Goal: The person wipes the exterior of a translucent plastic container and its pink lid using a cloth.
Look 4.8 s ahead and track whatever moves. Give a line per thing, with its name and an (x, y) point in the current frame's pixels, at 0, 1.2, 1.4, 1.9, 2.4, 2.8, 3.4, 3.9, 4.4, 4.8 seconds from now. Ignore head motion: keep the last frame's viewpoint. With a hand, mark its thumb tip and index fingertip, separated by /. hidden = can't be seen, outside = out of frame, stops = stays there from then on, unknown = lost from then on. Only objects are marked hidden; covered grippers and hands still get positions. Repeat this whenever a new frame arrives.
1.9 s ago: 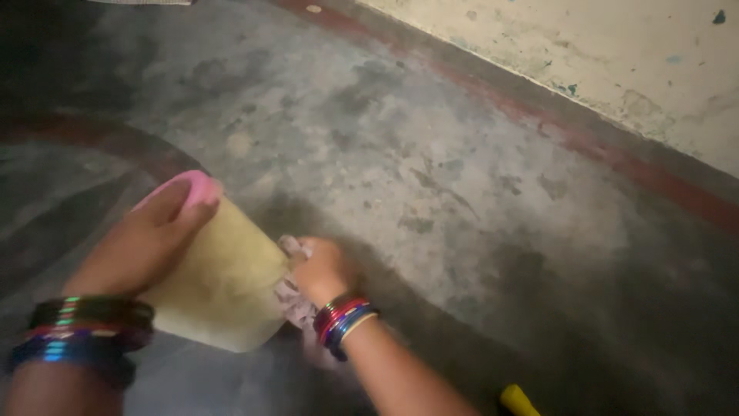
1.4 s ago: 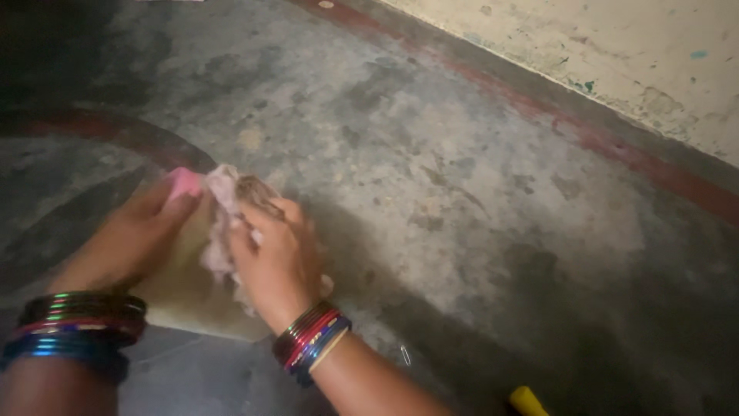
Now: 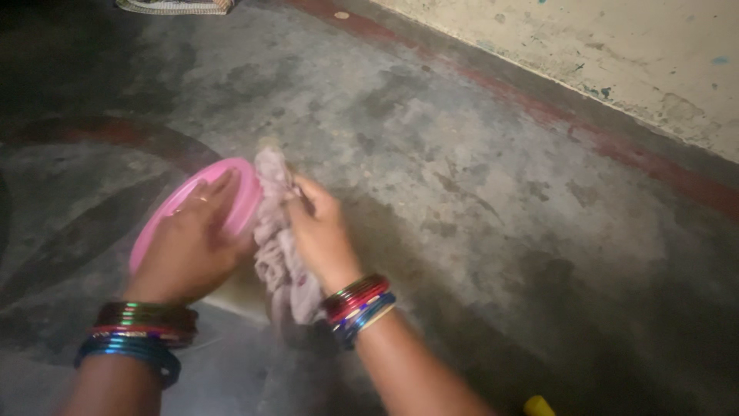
translucent plastic container with pink lid: (225, 240) (230, 249) (216, 246) (222, 259) (210, 271) (217, 270) (221, 256) (210, 260) (226, 269) (217, 263)
pale pink cloth: (279, 240) (322, 281) (274, 253) (321, 289) (295, 291) (284, 250) (275, 260) (231, 251) (312, 297) (260, 278)
left hand: (260, 234)/(235, 170) (219, 208)/(199, 182) (225, 204)/(204, 177) (220, 203)/(188, 172) (207, 225)/(151, 193) (212, 218)/(175, 194) (217, 209)/(178, 176) (212, 206)/(223, 199) (231, 227)/(197, 185) (225, 210)/(194, 188)
right hand: (289, 198)/(288, 184) (311, 242)/(313, 236) (272, 213)/(270, 203) (313, 243)/(314, 247) (285, 246)/(284, 247) (284, 214)/(282, 190) (280, 237)/(277, 209) (231, 239)/(233, 216) (302, 245)/(304, 237) (258, 230)/(255, 206)

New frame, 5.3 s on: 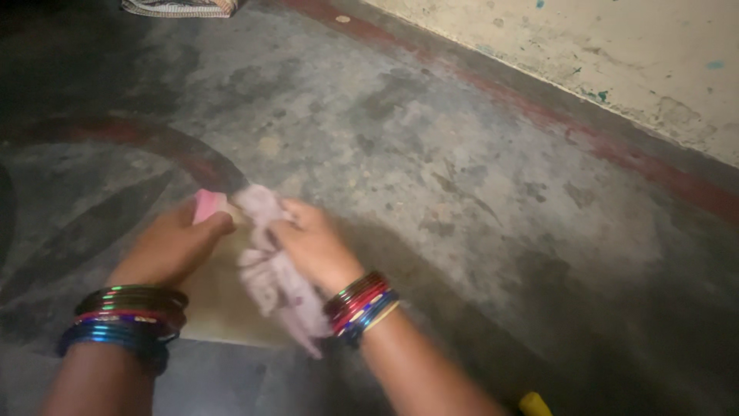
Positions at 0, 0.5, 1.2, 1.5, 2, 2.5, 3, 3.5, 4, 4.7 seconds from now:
translucent plastic container with pink lid: (225, 275) (245, 252) (242, 262) (228, 254) (230, 269) (245, 291) (254, 238) (257, 243) stops
pale pink cloth: (277, 268) (315, 288) (322, 298) (257, 229) (301, 273) (261, 254) (281, 240) (290, 244) (296, 239) (295, 247)
left hand: (226, 218)/(217, 204) (235, 238)/(229, 178) (230, 216)/(220, 194) (231, 203)/(201, 180) (208, 216)/(171, 206) (224, 240)/(226, 242) (248, 214)/(217, 164) (273, 215)/(249, 179) (265, 221)/(232, 169) (256, 206)/(225, 175)
right hand: (279, 224)/(272, 219) (320, 231)/(322, 227) (312, 245)/(315, 236) (259, 217)/(258, 189) (296, 235)/(298, 223) (243, 263)/(249, 224) (300, 220)/(298, 196) (286, 224)/(299, 194) (302, 235)/(314, 206) (271, 276)/(275, 226)

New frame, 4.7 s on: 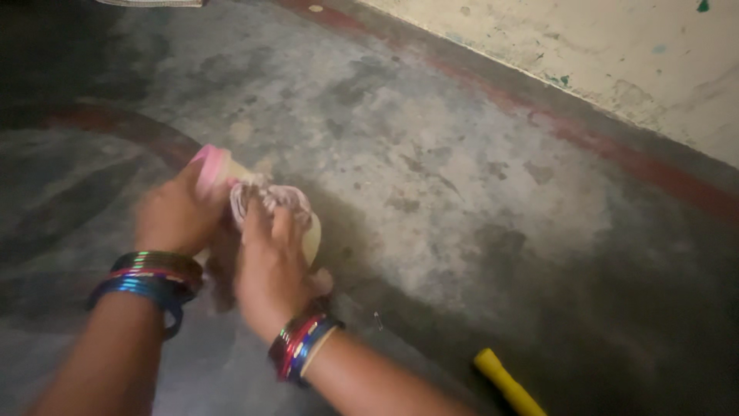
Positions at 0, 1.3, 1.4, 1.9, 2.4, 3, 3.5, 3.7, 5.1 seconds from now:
translucent plastic container with pink lid: (240, 217) (230, 204) (244, 187) (238, 185) (245, 171) (261, 98) (253, 88) (256, 112) (244, 125)
pale pink cloth: (268, 217) (295, 206) (321, 227) (269, 150) (307, 174) (320, 165) (337, 171) (349, 168) (345, 105)
left hand: (232, 182)/(202, 154) (227, 166)/(201, 128) (223, 153)/(200, 107) (234, 129)/(214, 81) (248, 143)/(236, 79) (228, 121)/(189, 56) (211, 99)/(209, 113) (203, 110)/(204, 120) (247, 91)/(183, 46)
right hand: (246, 243)/(248, 198) (304, 201)/(300, 163) (321, 186)/(322, 163) (272, 125)/(290, 90) (325, 67)/(316, 109) (349, 59)/(356, 71) (332, 58)/(346, 59) (333, 68)/(348, 60) (321, 106)/(342, 77)

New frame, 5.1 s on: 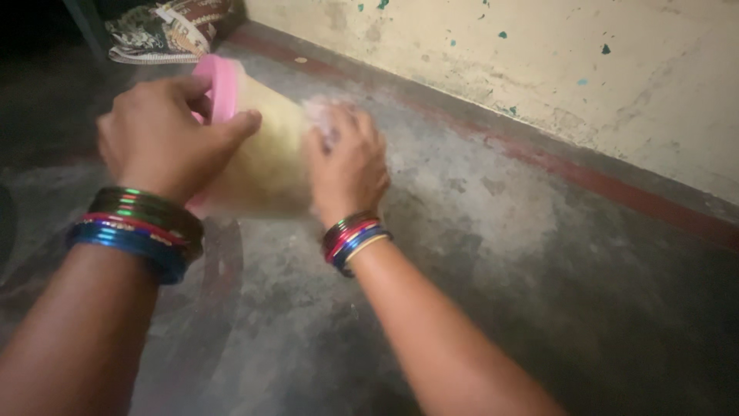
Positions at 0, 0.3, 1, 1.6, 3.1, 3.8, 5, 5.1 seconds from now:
translucent plastic container with pink lid: (248, 144) (254, 171) (243, 146) (227, 151) (239, 141) (264, 160) (270, 186) (267, 182)
pale pink cloth: (326, 129) (270, 96) (269, 88) (262, 80) (303, 64) (327, 65) (346, 199) (342, 200)
left hand: (252, 119)/(205, 87) (252, 109)/(226, 87) (231, 80)/(205, 39) (213, 78)/(202, 33) (221, 60)/(180, 23) (234, 57)/(196, 36) (291, 160)/(278, 113) (285, 176)/(279, 132)
right hand: (308, 130)/(323, 109) (270, 94)/(279, 86) (256, 119)/(276, 70) (242, 107)/(270, 52) (300, 77)/(307, 94) (318, 69)/(320, 120) (329, 96)/(324, 104) (333, 98)/(324, 104)

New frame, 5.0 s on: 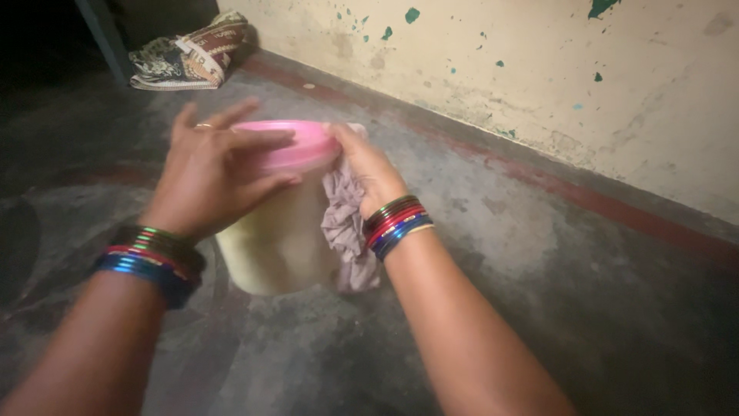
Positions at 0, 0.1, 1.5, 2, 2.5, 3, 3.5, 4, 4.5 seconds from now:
translucent plastic container with pink lid: (277, 208) (274, 204) (258, 203) (261, 197) (263, 195) (263, 190) (262, 190) (265, 200) (268, 233)
pale pink cloth: (349, 220) (345, 221) (295, 159) (285, 147) (301, 142) (284, 141) (273, 149) (299, 156) (283, 198)
left hand: (297, 184)/(286, 141) (291, 199)/(287, 157) (250, 154)/(231, 137) (250, 139)/(239, 129) (254, 136)/(237, 128) (251, 124)/(236, 119) (237, 116)/(224, 122) (248, 139)/(236, 137) (249, 180)/(246, 182)
right hand: (334, 124)/(328, 131) (337, 125)/(328, 131) (275, 172)/(288, 133) (266, 155)/(269, 127) (284, 144)/(293, 130) (265, 146)/(272, 118) (249, 156)/(259, 137) (281, 157)/(294, 141) (266, 198)/(279, 181)

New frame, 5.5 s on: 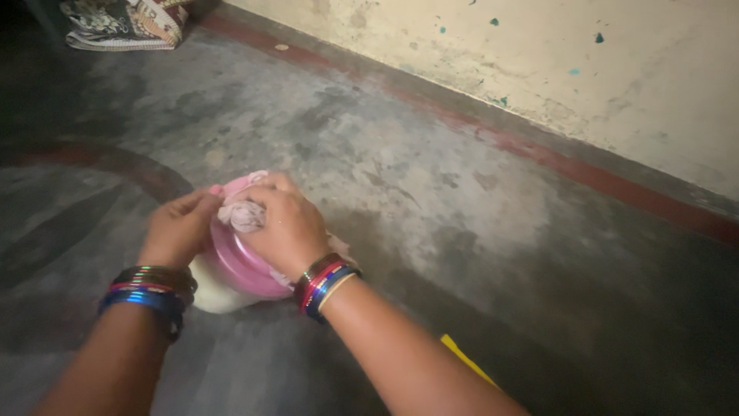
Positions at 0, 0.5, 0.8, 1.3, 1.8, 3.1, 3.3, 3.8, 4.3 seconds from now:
pale pink cloth: (252, 216) (252, 219) (242, 235) (275, 211) (239, 241) (238, 272) (237, 253) (284, 257) (259, 278)
left hand: (219, 191)/(222, 197) (222, 200)/(226, 203) (213, 196)/(213, 201) (230, 198)/(225, 199) (212, 202)/(212, 205) (189, 199)/(182, 211) (196, 201)/(186, 208) stops
right hand: (233, 217)/(234, 200) (240, 220)/(238, 202) (222, 237)/(224, 220) (257, 203)/(267, 195) (230, 247)/(222, 227) (248, 299)/(211, 263) (241, 270)/(206, 232) (273, 257)/(274, 229) (238, 214)/(258, 204)

